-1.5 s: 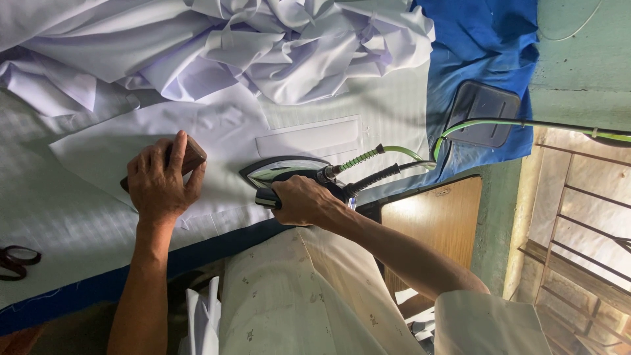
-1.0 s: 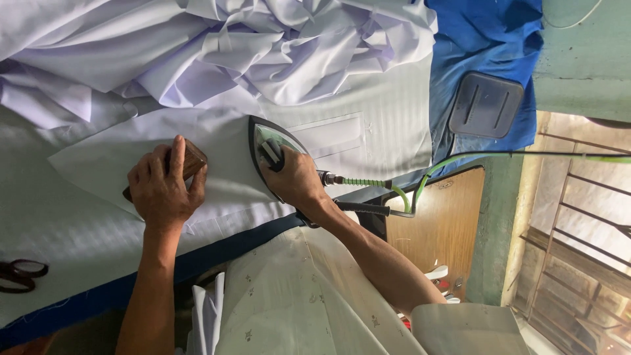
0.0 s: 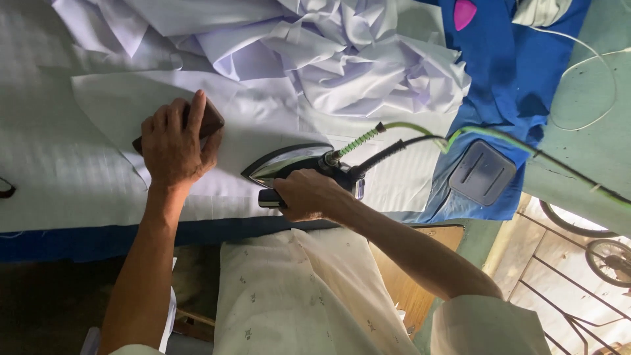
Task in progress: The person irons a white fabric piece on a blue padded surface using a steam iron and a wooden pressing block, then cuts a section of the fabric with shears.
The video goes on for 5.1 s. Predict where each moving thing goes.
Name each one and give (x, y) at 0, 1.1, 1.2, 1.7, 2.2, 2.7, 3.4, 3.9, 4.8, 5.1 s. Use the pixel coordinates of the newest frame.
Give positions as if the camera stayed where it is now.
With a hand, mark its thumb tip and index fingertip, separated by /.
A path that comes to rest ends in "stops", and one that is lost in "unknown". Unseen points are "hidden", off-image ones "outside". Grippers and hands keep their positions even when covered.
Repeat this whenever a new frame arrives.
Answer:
black and silver steam iron: (304, 173) (314, 187) stops
wooden pressing block: (181, 127) (192, 130) (193, 130) (198, 130) (207, 130) (213, 127) (204, 132) (199, 131) (201, 129) (210, 133)
left hand: (220, 126)/(202, 90) (228, 131)/(206, 95) (228, 130)/(207, 95) (235, 133)/(209, 95) (241, 134)/(217, 98) (248, 133)/(223, 96) (240, 136)/(213, 96) (237, 132)/(209, 96) (239, 129)/(209, 94) (249, 150)/(225, 119)
right hand: (281, 210)/(282, 196) (293, 218)/(296, 214) (293, 218)/(296, 214) (288, 215)/(293, 213) (294, 214)/(297, 218) (285, 212)/(284, 214) (295, 217)/(300, 218) (295, 217)/(303, 216) (293, 216)/(297, 218) (290, 213)/(293, 215)

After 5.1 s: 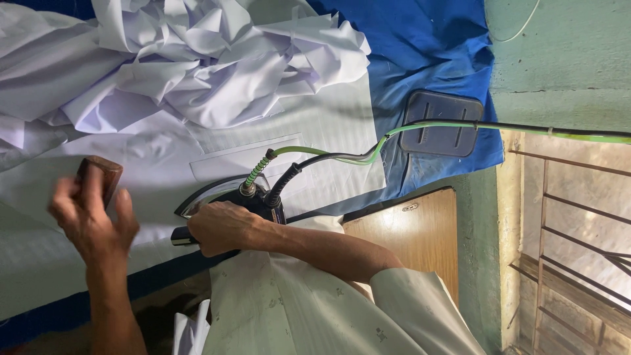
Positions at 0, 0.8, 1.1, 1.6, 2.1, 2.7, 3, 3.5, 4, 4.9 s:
left hand: (129, 193)/(98, 173) (192, 245)/(186, 228) (193, 246)/(186, 228) (193, 247)/(186, 228) (192, 247)/(184, 229) (193, 246)/(185, 228) (193, 246)/(185, 229) (194, 245)/(186, 229) (191, 248)/(186, 228) (113, 187)/(68, 169)
right hand: (213, 238)/(215, 240) (235, 256)/(234, 245) (302, 164)/(316, 159) (295, 159)/(310, 158) (307, 153)/(310, 155) (298, 157)/(308, 164) (306, 152)/(311, 155) (310, 165)/(320, 156) (221, 263)/(211, 232) (211, 243)/(218, 233)

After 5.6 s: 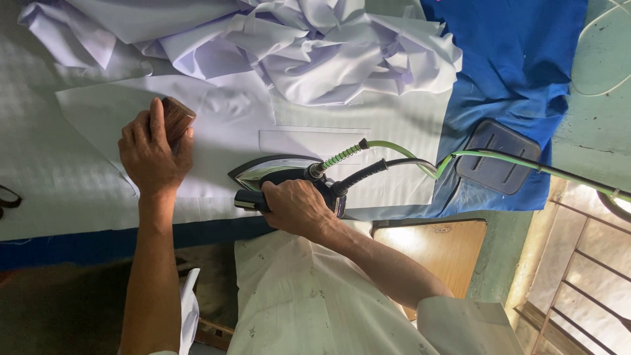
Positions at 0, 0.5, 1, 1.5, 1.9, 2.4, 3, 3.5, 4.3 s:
black and silver steam iron: (289, 182) (289, 183) (291, 182) (373, 183) (376, 183) (360, 184) stops
wooden pressing block: (165, 129) (167, 127) (176, 129) (255, 173) (271, 174) (197, 150) (197, 150) (197, 150) (202, 144)
left hand: (191, 131)/(156, 99) (193, 127)/(158, 100) (199, 137)/(171, 105) (281, 186)/(286, 161) (297, 186)/(299, 159) (163, 155)/(159, 138) (163, 160)/(157, 155) (81, 269)/(87, 270) (226, 146)/(196, 115)
right hand: (266, 212)/(276, 205) (269, 206)/(277, 204) (268, 205)/(277, 203) (360, 206)/(366, 200) (362, 207)/(367, 198) (344, 213)/(349, 202) (346, 215)/(354, 205) (344, 205)/(353, 204) (344, 213)/(349, 205)

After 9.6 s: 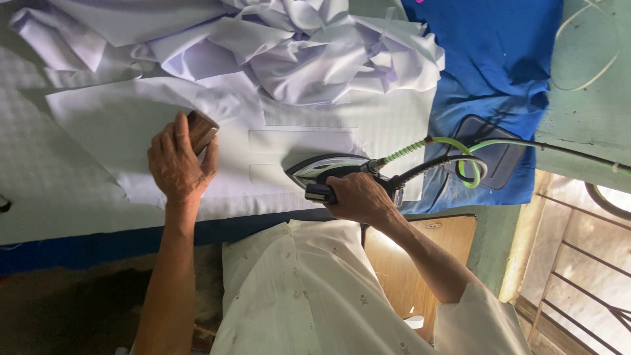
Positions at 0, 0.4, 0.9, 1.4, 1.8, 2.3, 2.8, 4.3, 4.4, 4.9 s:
black and silver steam iron: (344, 178) (344, 178) (344, 178) (344, 178) (345, 178) (355, 178) (335, 178) (364, 178) (365, 178) (371, 177)
wooden pressing block: (189, 140) (188, 140) (187, 140) (189, 140) (189, 140) (189, 139) (190, 138) (250, 177) stops
left hand: (214, 138)/(181, 112) (215, 137)/(183, 112) (215, 136)/(183, 113) (215, 135)/(183, 111) (217, 136)/(184, 111) (215, 135)/(182, 111) (213, 134)/(180, 110) (281, 185)/(280, 158) stops
right hand: (329, 206)/(333, 196) (330, 206)/(335, 197) (332, 200)/(337, 198) (331, 201)/(339, 199) (333, 200)/(340, 200) (346, 207)/(349, 198) (322, 207)/(327, 198) (348, 203)/(359, 203) (349, 204)/(360, 202) (356, 204)/(366, 200)

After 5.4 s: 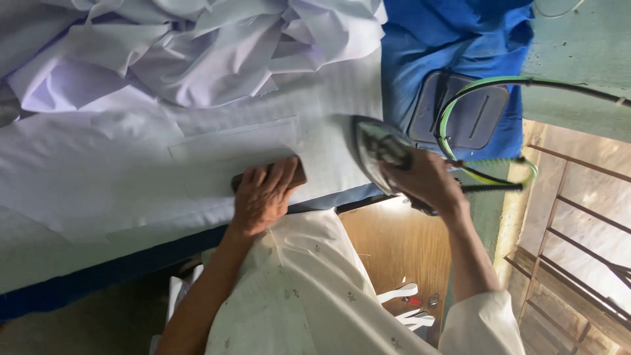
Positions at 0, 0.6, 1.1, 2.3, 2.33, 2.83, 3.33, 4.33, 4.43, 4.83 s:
black and silver steam iron: (394, 164) (437, 151) stops
wooden pressing block: (269, 177) (218, 192) (282, 169) outside stops
dark tailor's shears: outside outside outside outside outside outside (53, 308) (202, 248) (203, 247) (199, 244)
left hand: (296, 186)/(293, 160) (244, 199)/(240, 172) (306, 178)/(309, 155) outside outside outside (108, 301)/(122, 313) (225, 279)/(228, 287) (226, 277)/(230, 284) (224, 274)/(224, 291)
right hand: (379, 168)/(392, 167) (440, 133)/(447, 155) (439, 125)/(442, 142) (212, 216)/(216, 191) (213, 217)/(217, 193) (229, 221)/(226, 215) (218, 227)/(213, 227) (210, 207)/(214, 213) stops

